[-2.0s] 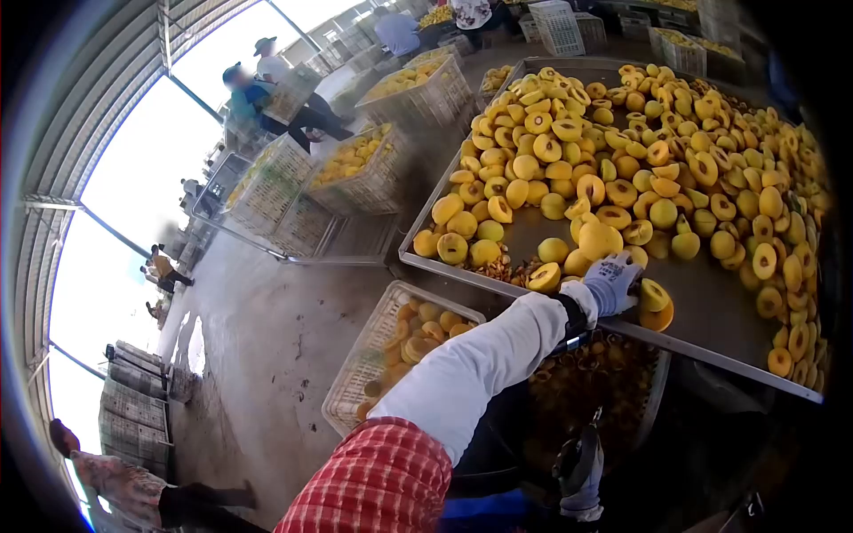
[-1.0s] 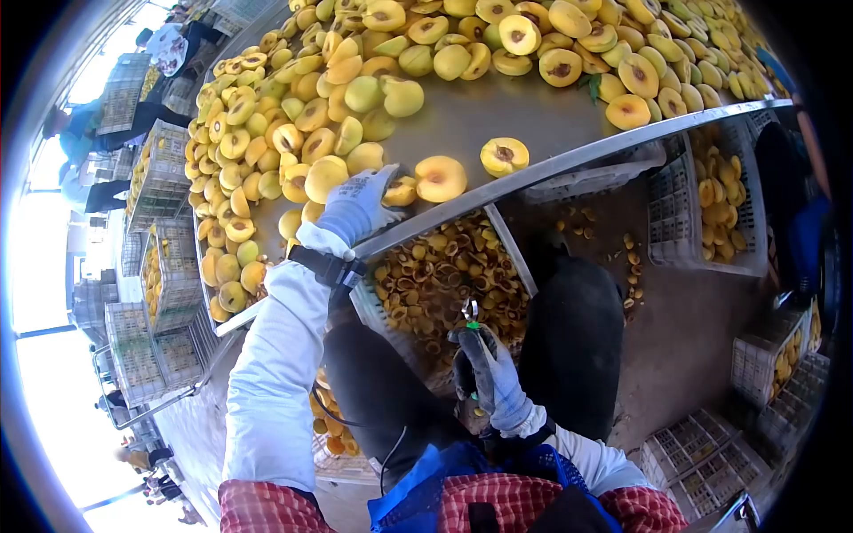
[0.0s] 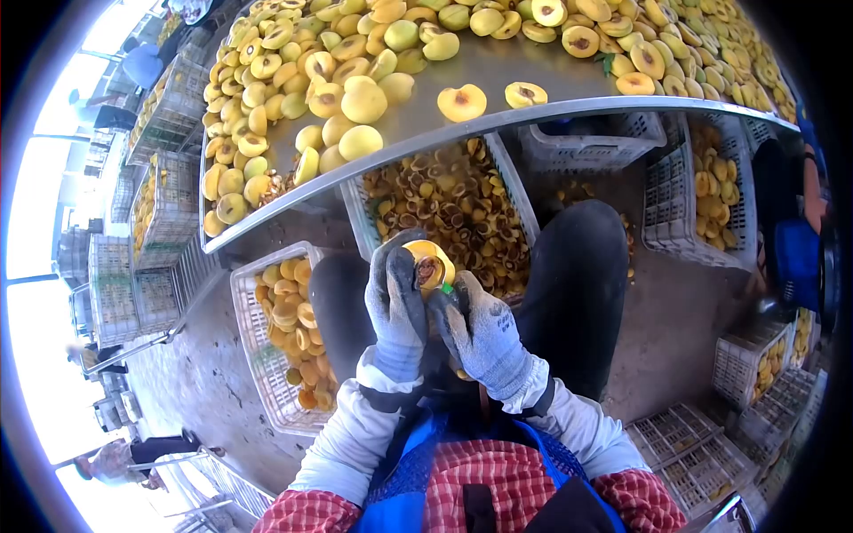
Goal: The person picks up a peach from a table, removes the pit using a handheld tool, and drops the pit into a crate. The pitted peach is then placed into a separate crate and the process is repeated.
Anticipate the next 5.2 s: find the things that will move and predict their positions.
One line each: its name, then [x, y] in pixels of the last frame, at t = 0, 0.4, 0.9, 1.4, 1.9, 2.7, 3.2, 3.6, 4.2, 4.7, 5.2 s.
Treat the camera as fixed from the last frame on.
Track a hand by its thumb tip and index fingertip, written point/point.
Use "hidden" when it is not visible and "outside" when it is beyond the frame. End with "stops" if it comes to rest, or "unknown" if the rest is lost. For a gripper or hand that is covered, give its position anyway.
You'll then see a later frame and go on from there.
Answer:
pitting tool with metal loop and green collar: [446, 288] [444, 312] [520, 274] [511, 183] [456, 213] [458, 258] [446, 298] [450, 307] [456, 309] [442, 261] [460, 233]
yellow peach half: [428, 266] [447, 286] hidden hidden hidden hidden hidden hidden hidden hidden hidden
pale yellow peach half: [360, 143] [360, 143] [360, 143] [382, 119] [423, 210] [414, 267] [427, 271] [427, 282] [431, 281] hidden hidden
yellow peach half: [339, 131] [339, 131] [339, 131] [339, 131] [339, 131] [339, 131] [339, 131] [339, 131] [339, 131] [339, 131] [368, 147]
left hand: [396, 257]/[414, 242] [423, 257]/[450, 258] [293, 238]/[275, 227] [393, 136]/[378, 118] [408, 198]/[415, 176] [417, 267]/[413, 242] [397, 263]/[420, 248] [405, 274]/[418, 256] [401, 266]/[425, 260] [354, 131]/[317, 118] [378, 157]/[352, 122]
right hand: [441, 307]/[451, 291] [452, 312]/[431, 348] [525, 296]/[470, 323] [510, 188]/[478, 209] [431, 240]/[444, 225] [443, 276]/[453, 261] [446, 322]/[456, 310] [449, 329]/[451, 305] [472, 295]/[452, 346] [456, 254]/[435, 286] [470, 237]/[444, 270]

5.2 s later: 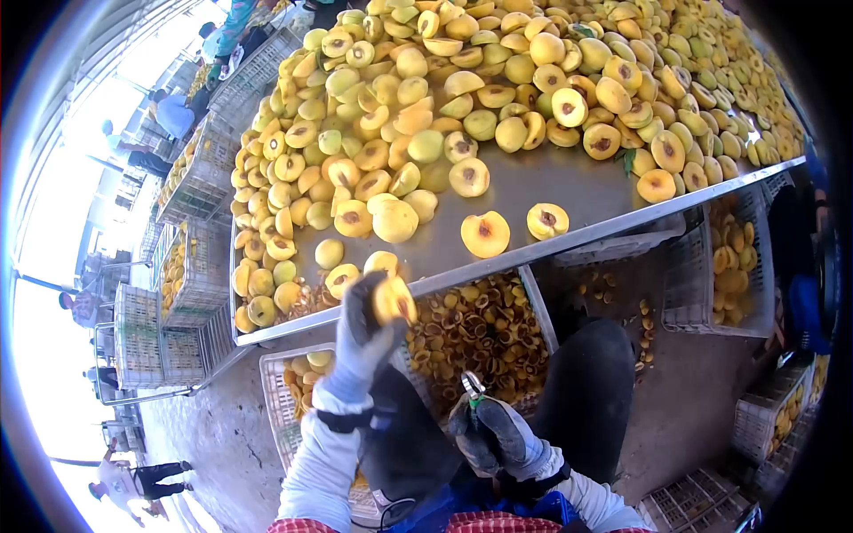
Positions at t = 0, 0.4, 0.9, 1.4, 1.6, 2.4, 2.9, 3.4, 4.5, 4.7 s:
pitting tool with metal loop and green collar: [476, 397] [489, 396] [461, 447] [476, 431] [477, 446] [449, 470] [455, 436] [475, 382] [448, 448] [454, 450]
yellow peach half: [393, 301] [455, 408] [440, 421] [445, 428] [439, 429] [457, 440] [306, 393] hidden hidden hidden
yellow-green peach half: [343, 280] [343, 280] [343, 280] [343, 280] [343, 280] [343, 280] [343, 280] [359, 275] [429, 434] [430, 444]
left hand: [402, 321]/[377, 274] [453, 432]/[445, 378] [417, 430]/[433, 407] [451, 434]/[441, 409] [430, 431]/[432, 403] [433, 432]/[465, 417] [314, 399]/[296, 384] [371, 283]/[351, 259] [409, 427]/[424, 404] [429, 443]/[428, 416]
right hand: [484, 403]/[459, 428] [465, 419]/[473, 402] [462, 464]/[462, 450] [464, 447]/[474, 424] [460, 457]/[471, 448] [465, 455]/[439, 493] [470, 426]/[455, 461] [482, 385]/[462, 409] [445, 465]/[453, 449] [448, 468]/[454, 453]

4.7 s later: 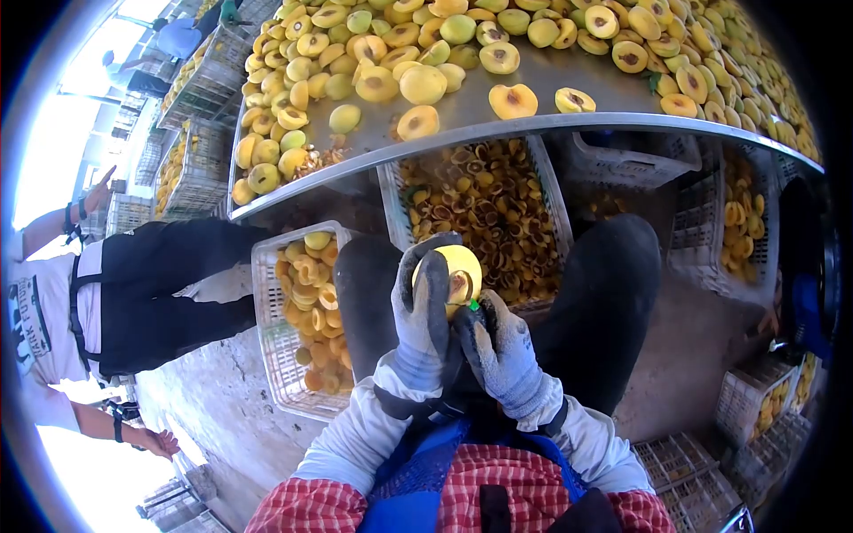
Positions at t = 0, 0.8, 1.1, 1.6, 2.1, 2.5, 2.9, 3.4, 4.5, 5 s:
pitting tool with metal loop and green collar: [473, 304] [482, 291] [472, 272] [507, 229] [456, 277] [460, 301] [466, 303] [458, 306] [510, 217] [502, 245]
yellow-green peach half: [452, 277] [346, 283] hidden hidden hidden hidden hidden hidden hidden hidden
yellow peach half: [417, 123] [417, 123] [417, 123] [429, 130] [435, 251] [448, 278] [461, 275] [465, 277] hidden hidden
large pale yellow peach half: [422, 85] [422, 85] [422, 85] [422, 85] [422, 85] [422, 85] [422, 85] [422, 85] [451, 156] [457, 254]
left hand: [454, 268]/[451, 244] [311, 264]/[323, 246] [376, 189]/[355, 169] [426, 121]/[406, 108] [436, 238]/[423, 226] [437, 266]/[430, 251] [462, 263]/[467, 251] [441, 261]/[456, 262] [440, 150]/[444, 129] [440, 238]/[454, 215]
right hand: [465, 325]/[471, 310] [498, 287]/[480, 323] [486, 268]/[461, 302] [513, 242]/[492, 255] [456, 295]/[460, 279] [455, 327]/[453, 303] [482, 302]/[454, 339] [478, 297]/[457, 335] [514, 218]/[490, 236] [489, 265]/[490, 256]

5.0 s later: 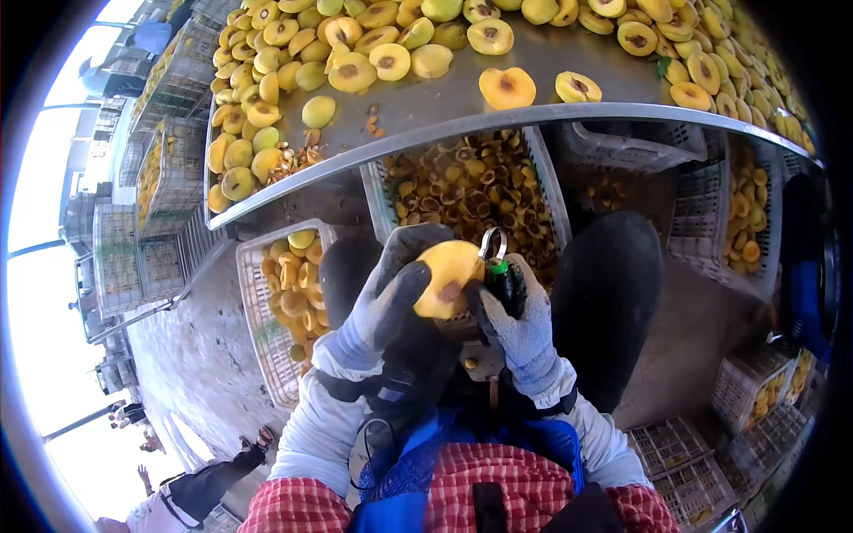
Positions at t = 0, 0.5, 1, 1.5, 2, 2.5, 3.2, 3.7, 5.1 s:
pitting tool with metal loop and green collar: [497, 266] [512, 279] [482, 317] [478, 307] [474, 332] [489, 311] [474, 278] [468, 241] [462, 346]
large pale yellow peach half: [446, 278] [455, 288] [451, 293] [463, 287] [467, 288] [422, 298] hidden hidden hidden
small greenish peach half: [319, 112] [319, 112] [319, 112] [319, 112] [319, 112] [319, 112] [320, 105] [403, 230] [442, 308]
left hand: [427, 270]/[442, 234] [440, 281]/[444, 250] [438, 289]/[433, 263] [455, 271]/[469, 249] [476, 289]/[462, 259] [396, 294]/[405, 273] [346, 113]/[310, 106] [394, 226]/[412, 200] [408, 274]/[449, 270]
right hand: [482, 291]/[484, 279] [481, 310]/[485, 282] [467, 335]/[483, 325] [474, 320]/[468, 322] [485, 316]/[471, 366] [507, 295]/[486, 342] [488, 268]/[466, 309] [471, 252]/[450, 266] [483, 326]/[463, 385]

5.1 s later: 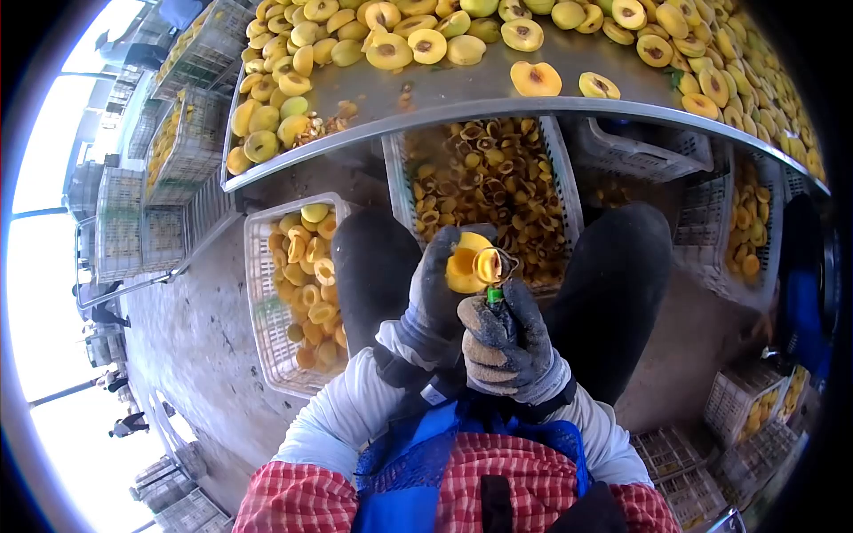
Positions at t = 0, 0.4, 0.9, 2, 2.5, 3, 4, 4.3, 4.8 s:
pitting tool with metal loop and green collar: [493, 293] [480, 249] [520, 194] [470, 279] [486, 247] [518, 204] [514, 256] [503, 237] [532, 214]
yellow peach half: [388, 52] [388, 52] [431, 86] [477, 248] [304, 220] hidden hidden hidden hidden
small yellow peach half: [426, 45] [426, 45] [426, 45] [426, 45] [426, 45] [479, 67] [418, 231] hidden hidden
left hand: [437, 230]/[476, 231] [332, 153]/[324, 143] [438, 85]/[419, 64] [449, 218]/[479, 223] [318, 207]/[300, 184] [499, 63]/[487, 51] [437, 228]/[414, 200] [347, 185]/[332, 166] [544, 86]/[531, 57]
right hand: [513, 276]/[493, 332] [496, 244]/[480, 282] [519, 201]/[501, 221] [489, 265]/[478, 309] [496, 240]/[483, 277] [522, 210]/[500, 232] [528, 248]/[505, 290] [520, 233]/[499, 271] [535, 222]/[512, 241]

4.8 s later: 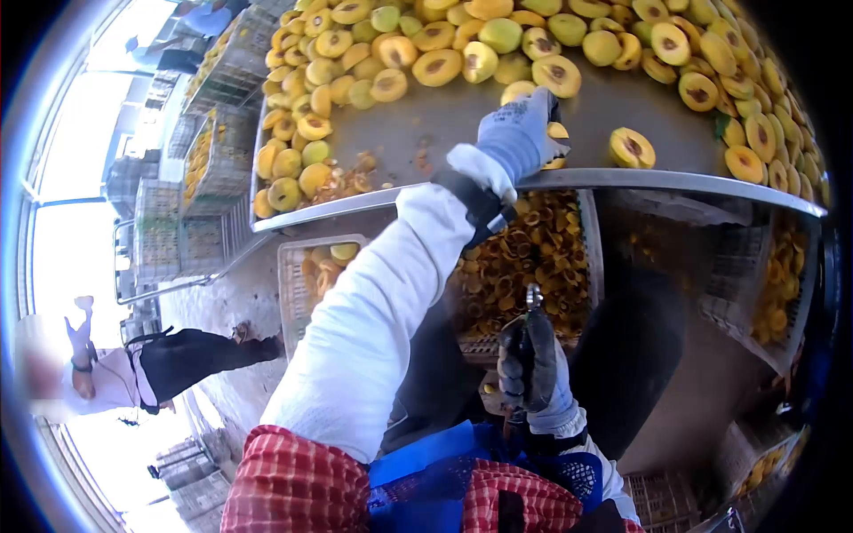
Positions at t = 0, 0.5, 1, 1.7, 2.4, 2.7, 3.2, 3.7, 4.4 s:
pitting tool with metal loop and green collar: [534, 309] [491, 355] [467, 387] [480, 334] [522, 317] [482, 302] [452, 247] [407, 222] outside
orange-yellow peach half: [553, 144] [477, 336] [485, 362] hidden hidden hidden hidden hidden hidden
green peach half: [316, 153] [316, 153] [316, 153] [316, 153] [311, 158] [310, 179] hidden hidden hidden
left hand: [567, 155]/[554, 116] [461, 313]/[481, 291] [461, 343]/[486, 329] [483, 167]/[460, 138] [309, 177]/[271, 155] [290, 198]/[271, 180] [347, 281]/[332, 241] [500, 435]/[537, 389] [327, 1]/outside
right hand: [537, 317]/[510, 336] [479, 367]/[476, 353] [479, 388]/[459, 412] [494, 339]/[470, 367] [519, 318]/[505, 344] [482, 307]/[477, 333] [473, 245]/[436, 271] [406, 231]/[409, 197] outside

